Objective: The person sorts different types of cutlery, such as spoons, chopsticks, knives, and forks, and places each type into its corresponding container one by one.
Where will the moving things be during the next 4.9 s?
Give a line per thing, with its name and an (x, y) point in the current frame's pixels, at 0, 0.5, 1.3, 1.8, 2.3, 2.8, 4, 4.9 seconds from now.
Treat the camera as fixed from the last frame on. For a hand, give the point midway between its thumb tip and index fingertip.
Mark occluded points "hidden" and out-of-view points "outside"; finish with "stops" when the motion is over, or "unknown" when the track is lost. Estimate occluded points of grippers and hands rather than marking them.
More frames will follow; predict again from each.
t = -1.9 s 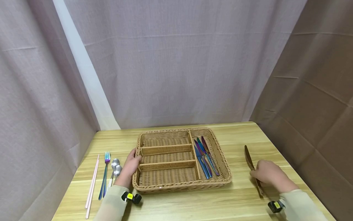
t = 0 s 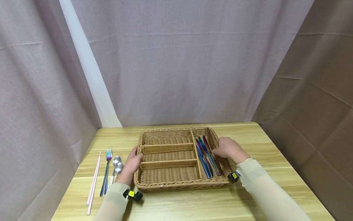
left hand: (149, 149) (149, 149) (149, 149) (149, 149) (149, 148) (148, 148) (117, 153) (100, 175)

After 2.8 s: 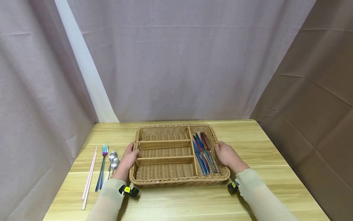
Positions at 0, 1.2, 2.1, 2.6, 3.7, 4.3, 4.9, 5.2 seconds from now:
pink chopstick: (90, 173) hidden (89, 172) (88, 172) (86, 172) (85, 168) (94, 160) (104, 152)
left hand: (145, 145) (113, 149) (96, 171) (98, 172) (96, 169) (96, 166) (106, 156) (116, 151)

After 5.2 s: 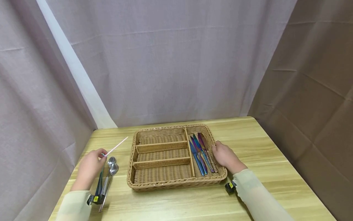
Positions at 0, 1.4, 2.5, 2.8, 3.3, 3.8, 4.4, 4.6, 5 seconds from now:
pink chopstick: (101, 158) (150, 138) (159, 135) (160, 136) (161, 138) (162, 143) stops
left hand: (114, 155) (157, 138) (166, 134) (167, 135) (168, 137) (168, 137) (164, 134) (160, 133) (143, 130)

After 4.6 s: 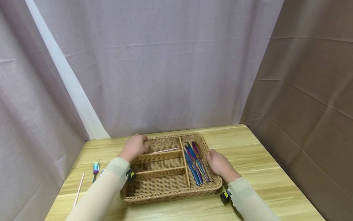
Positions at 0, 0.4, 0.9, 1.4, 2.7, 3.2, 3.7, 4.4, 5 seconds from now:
pink chopstick: (76, 200) hidden hidden hidden (76, 200) (70, 194) (68, 192) (75, 177) (103, 158)
left hand: (155, 142) (137, 139) (111, 153) (96, 171) (88, 188) (85, 186) (87, 182) (97, 166) (122, 152)

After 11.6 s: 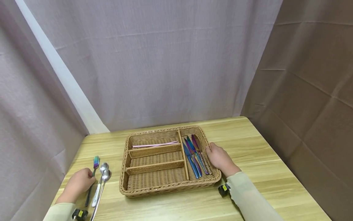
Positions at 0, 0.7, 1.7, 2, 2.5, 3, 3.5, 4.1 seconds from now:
iridescent fork: (92, 179) (90, 178) (109, 159) (119, 157) (132, 153) (152, 150) (158, 152) (159, 153)
left hand: (100, 177) (99, 176) (120, 157) (130, 153) (143, 150) (160, 150) (166, 150) (166, 151)

